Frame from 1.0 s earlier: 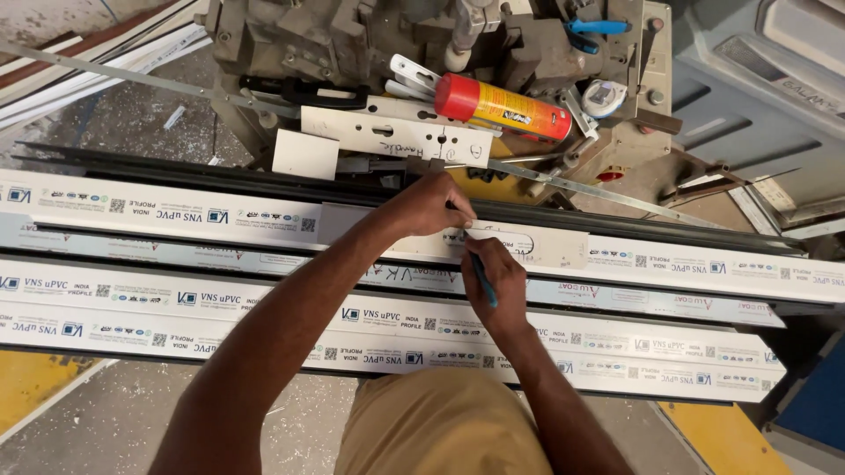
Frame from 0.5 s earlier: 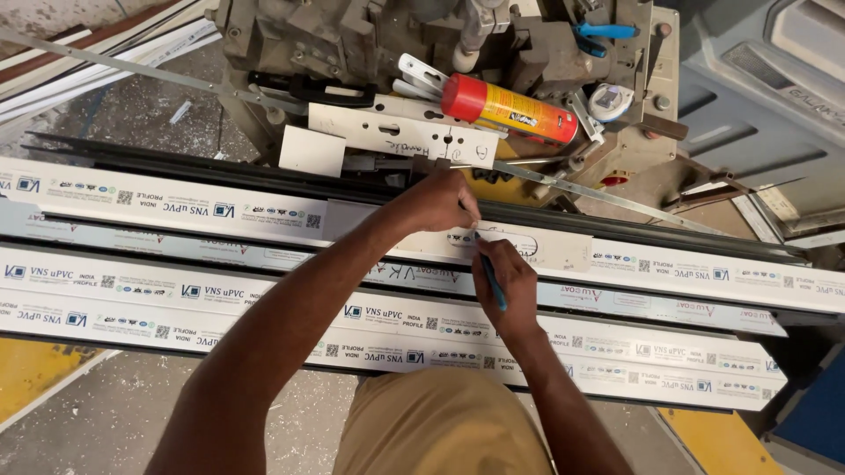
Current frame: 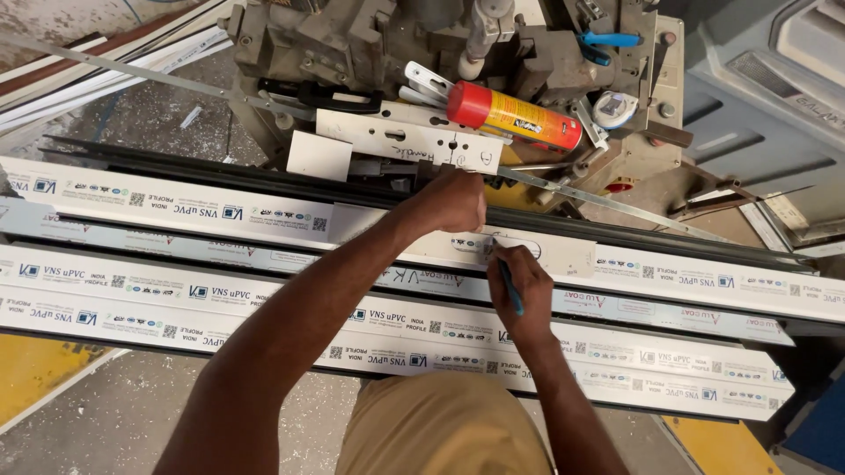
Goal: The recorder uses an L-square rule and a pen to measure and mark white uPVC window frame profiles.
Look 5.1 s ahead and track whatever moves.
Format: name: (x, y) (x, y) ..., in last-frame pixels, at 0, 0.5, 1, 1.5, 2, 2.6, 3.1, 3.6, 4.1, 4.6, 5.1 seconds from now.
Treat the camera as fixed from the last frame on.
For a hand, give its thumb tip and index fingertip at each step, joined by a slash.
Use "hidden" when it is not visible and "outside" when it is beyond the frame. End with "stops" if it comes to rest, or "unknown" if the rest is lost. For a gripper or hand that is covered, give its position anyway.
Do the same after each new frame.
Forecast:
blue pen: (510, 286) (551, 284) (544, 286) (504, 263) (508, 244) (515, 246) (511, 248) (684, 328) (638, 391) (602, 386) (596, 384)
white slotted marking template: (462, 243) (462, 239) (464, 240) (463, 241) (461, 241) (464, 240) (466, 238) (461, 230) (348, 196) (331, 224) (432, 332)
left hand: (473, 219)/(470, 220) (477, 217)/(477, 220) (480, 219)/(479, 223) (476, 224)/(480, 222) (484, 227)/(475, 221) (469, 217)/(476, 219) (475, 218)/(483, 219) (467, 215)/(471, 213) (338, 214)/(341, 201) (319, 244)/(325, 232) (426, 313)/(428, 307)
right hand: (491, 261)/(493, 250) (535, 264)/(540, 255) (527, 271)/(531, 268) (475, 256)/(474, 254) (475, 244)/(474, 248) (481, 238)/(478, 240) (486, 244)/(485, 241) (652, 301)/(652, 295) (628, 366)/(627, 356) (591, 360)/(588, 349) (585, 359)/(582, 348)

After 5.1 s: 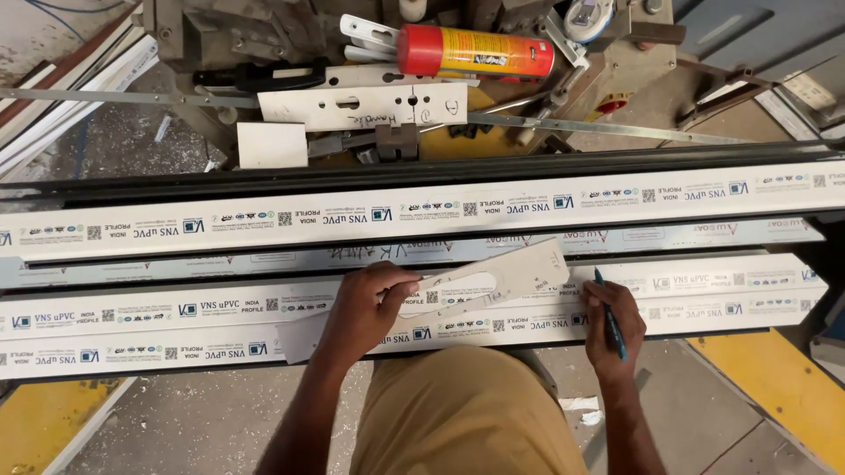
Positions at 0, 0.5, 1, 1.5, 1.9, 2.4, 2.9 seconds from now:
blue pen: (611, 317) (599, 322) (586, 334) (526, 214) (561, 231) (575, 256) (536, 249)
white slotted marking template: (425, 300) (389, 286) (302, 319) (274, 417) (260, 467) (225, 459) (240, 444)
long white uPVC profile: (461, 211) (461, 211) (461, 211) (417, 192) (389, 166) (399, 174) (424, 198)
left hand: (414, 282)/(416, 275) (356, 292)/(359, 282) (296, 356)/(299, 337) (284, 445)/(288, 429) outside/(276, 472) outside/(238, 469) (248, 459)/(254, 446)
right hand: (596, 293)/(590, 282) (585, 300)/(578, 289) (575, 311)/(562, 301) (495, 233)/(504, 185) (509, 244)/(532, 202) (518, 267)/(543, 230) (501, 261)/(511, 227)

